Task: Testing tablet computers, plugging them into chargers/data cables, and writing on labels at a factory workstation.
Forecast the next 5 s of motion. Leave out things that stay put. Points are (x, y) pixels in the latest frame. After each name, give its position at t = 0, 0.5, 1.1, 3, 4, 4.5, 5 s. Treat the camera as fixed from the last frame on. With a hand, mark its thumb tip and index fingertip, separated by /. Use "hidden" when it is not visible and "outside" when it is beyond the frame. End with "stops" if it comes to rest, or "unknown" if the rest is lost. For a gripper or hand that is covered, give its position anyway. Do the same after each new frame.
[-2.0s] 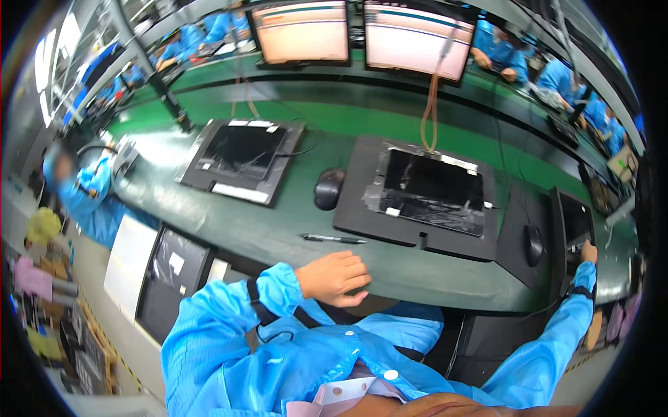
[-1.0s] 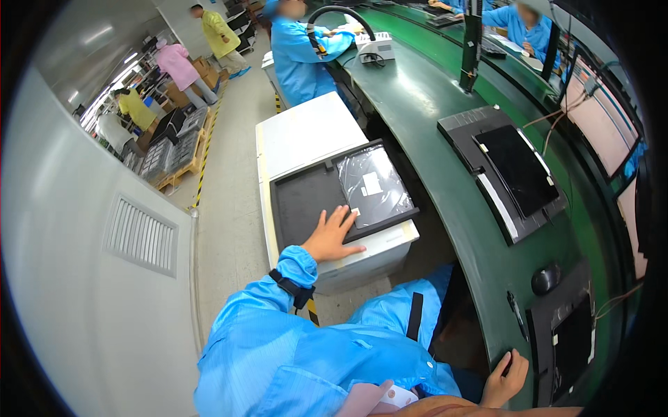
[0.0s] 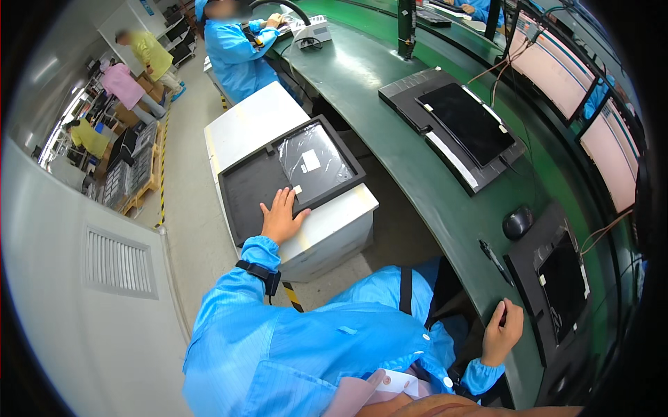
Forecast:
black foam tray: (290, 179) (282, 184) (279, 182) (364, 142) stops
tablet in plastic film: (467, 123) (467, 123) (467, 123) (467, 123) (473, 122) (484, 118) (451, 196)
black cable with plug: (505, 163) (505, 163) (505, 163) hidden (501, 160) (519, 151) (488, 188)
left hand: (309, 213)/(293, 191) (300, 212)/(284, 194) (299, 207)/(283, 188) (493, 246)/(487, 244) (455, 157)/(464, 129) (440, 119)/(461, 108) (413, 215)/(422, 204)
right hand: (503, 305)/(505, 303) (504, 303)/(507, 303) (507, 304)/(510, 304) (506, 304)/(510, 302) (502, 161)/(507, 156) (510, 155)/(523, 148) (505, 269)/(512, 266)

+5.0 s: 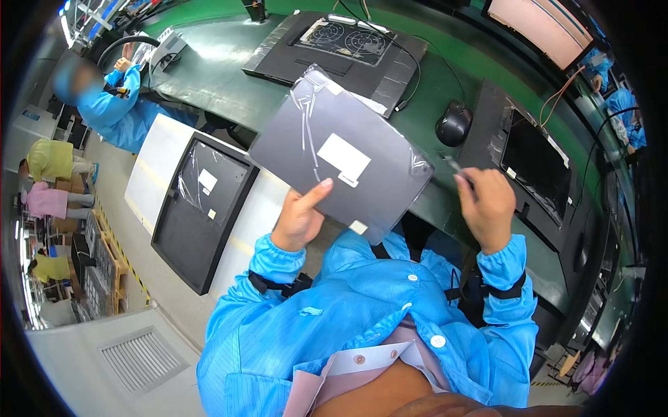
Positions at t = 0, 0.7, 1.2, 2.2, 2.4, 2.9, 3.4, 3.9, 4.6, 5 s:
tablet in plastic film: (342, 154) (373, 157) (203, 208) (180, 226) (148, 199) stops
black pen: (457, 170) (422, 219) (447, 204) (459, 182) stops
black foam tray: (520, 355) (520, 355) (520, 355) (520, 355) (520, 355) (518, 354) (559, 135) (212, 226) (234, 183) (204, 216)
left hand: (328, 181)/(333, 164) (365, 198)/(371, 182) (166, 218)/(177, 205) (220, 218)/(210, 206) (196, 186)/(184, 180) (289, 176)/(296, 170) (368, 302)/(445, 166) (228, 264)/(235, 243) (268, 179)/(282, 182) (418, 192)/(417, 194)
right hand: (463, 184)/(469, 178) (406, 207)/(402, 197) (454, 196)/(456, 183) (488, 225)/(501, 211) (522, 282)/(533, 278) (487, 351)/(498, 352) (519, 315)/(521, 319) (404, 238)/(399, 214) (591, 282)/(592, 290) (608, 203)/(600, 206)

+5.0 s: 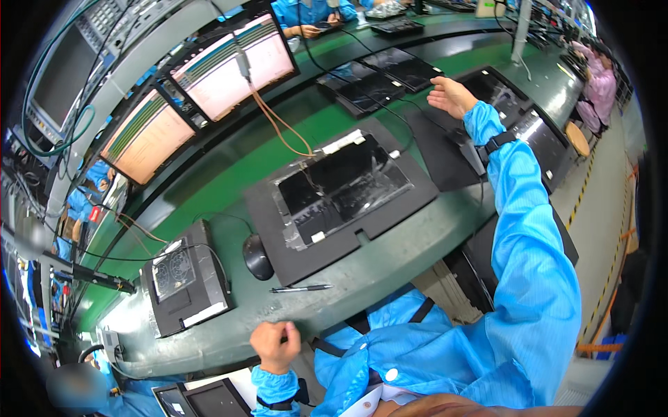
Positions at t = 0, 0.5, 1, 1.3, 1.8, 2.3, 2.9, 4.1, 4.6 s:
tablet in plastic film: (404, 67) (388, 67) (468, 89) (246, 290) (196, 377) (189, 353) (185, 345) (165, 289) (174, 282)
black cable with plug: (228, 290) (228, 290) (228, 290) (228, 290) (228, 290) (231, 288) (203, 325) (198, 276) (203, 277)
left hand: (288, 323)/(287, 328) (288, 322)/(286, 326) (347, 304)/(330, 262) (278, 312)/(269, 276) (216, 396)/(202, 384) (203, 373)/(196, 359) (200, 363)/(195, 347) (179, 294)/(195, 290) (195, 306)/(162, 295)
right hand: (431, 77)/(434, 86) (412, 71)/(413, 75) (521, 137)/(512, 130) (335, 285)/(318, 272) (246, 273)/(243, 246) (234, 286)/(227, 277) (211, 332)/(203, 322) (207, 290)/(194, 282) (213, 291)/(201, 285)

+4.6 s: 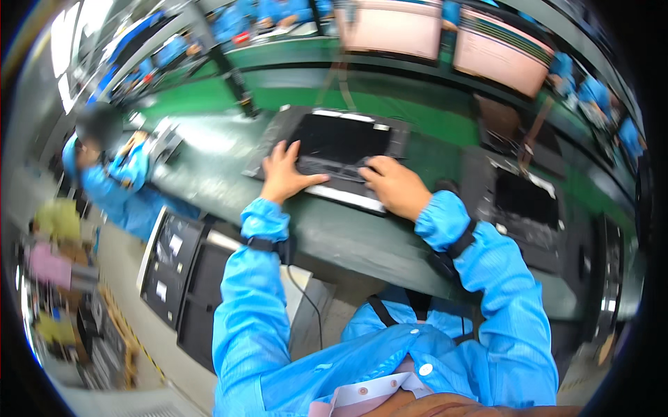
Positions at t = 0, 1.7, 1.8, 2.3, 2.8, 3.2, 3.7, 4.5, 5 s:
flat black foam tray: (519, 136) (498, 132) (504, 136) (540, 144) (604, 183) (614, 275) stops
tablet in plastic film: (500, 125) (481, 117) (487, 121) (516, 133) (592, 148) (616, 242) stops
tablet in plastic film: (527, 206) (527, 206) (527, 206) (527, 206) (527, 206) (527, 206) (527, 206) (535, 222) (487, 248)
black cable with plug: (367, 167) hidden hidden hidden hidden (395, 158) stops
black cable with silver plug: (562, 226) (562, 226) (562, 226) (562, 226) (562, 226) (562, 226) (562, 226) (579, 235) (554, 252)
left hand: (324, 181)/(294, 144) (456, 116)/(439, 118) (466, 123)/(453, 126) (500, 128)/(491, 130) (471, 118)/(467, 119) (480, 252)/(485, 238) (510, 250)/(520, 221) (523, 243)/(541, 215) (453, 265)/(469, 239)
right hand: (373, 187)/(366, 172) (584, 158)/(581, 166) (567, 155)/(563, 166) (581, 159)/(574, 162) (626, 236)/(622, 232) unknown

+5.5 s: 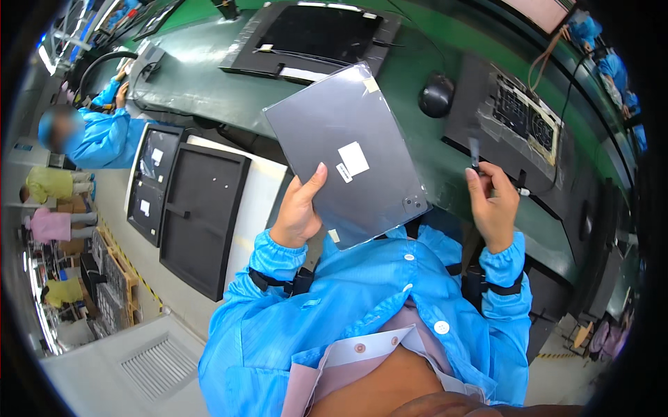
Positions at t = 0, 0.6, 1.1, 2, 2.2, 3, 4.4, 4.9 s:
black pen: (475, 158) (434, 206) (457, 178) (450, 168) stops
tablet in plastic film: (622, 224) (622, 224) (622, 224) (622, 224) (622, 224) (623, 223) (414, 130) (396, 118)
tablet in plastic film: (348, 156) (392, 160) (258, 174) (211, 182) stops
black cable with silver plug: (525, 192) (525, 192) (525, 192) (525, 192) (525, 192) (525, 192) (526, 197) (483, 177)
left hand: (322, 164)/(337, 153) (375, 172)/(386, 162) (226, 187)/(242, 175) (230, 160)/(218, 150) (360, 160)/(363, 149) (433, 160)/(436, 158) (362, 140)/(383, 144) (366, 129)/(386, 121)
right hand: (464, 176)/(471, 171) (405, 186)/(408, 175) (460, 182)/(466, 173) (580, 209)/(595, 205) (580, 213)/(595, 208) (609, 226)/(622, 230) (532, 192)/(545, 175) (490, 193)/(498, 178)

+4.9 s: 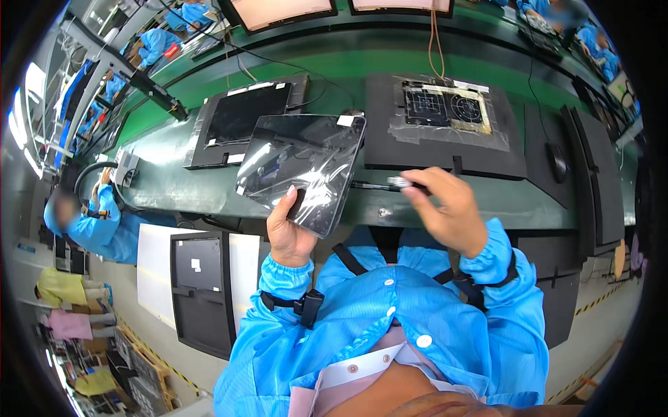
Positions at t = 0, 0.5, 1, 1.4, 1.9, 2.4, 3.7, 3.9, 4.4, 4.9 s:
tablet in plastic film: (302, 170) (305, 173) (311, 172) (412, 129) (463, 114) (458, 121) stops
black cable with silver plug: (399, 183) (373, 185) (386, 181) (498, 136) (522, 122) (507, 130) (510, 124) stops
left hand: (286, 187)/(302, 174) (302, 193)/(313, 178) (315, 193)/(324, 181) (423, 224)/(420, 186) (424, 150)/(404, 91) (425, 156)/(412, 108) (350, 188)/(346, 181) (332, 183)/(333, 184) (328, 179)/(329, 181) (327, 177)/(328, 182)
right hand: (410, 194)/(410, 178) (379, 195)/(381, 180) (391, 186)/(398, 176) (484, 148)/(474, 141) (513, 126)/(502, 122) (504, 137)/(513, 131) (511, 145)/(515, 138) (530, 168)/(542, 156) (588, 226)/(604, 224) (617, 217)/(615, 226)

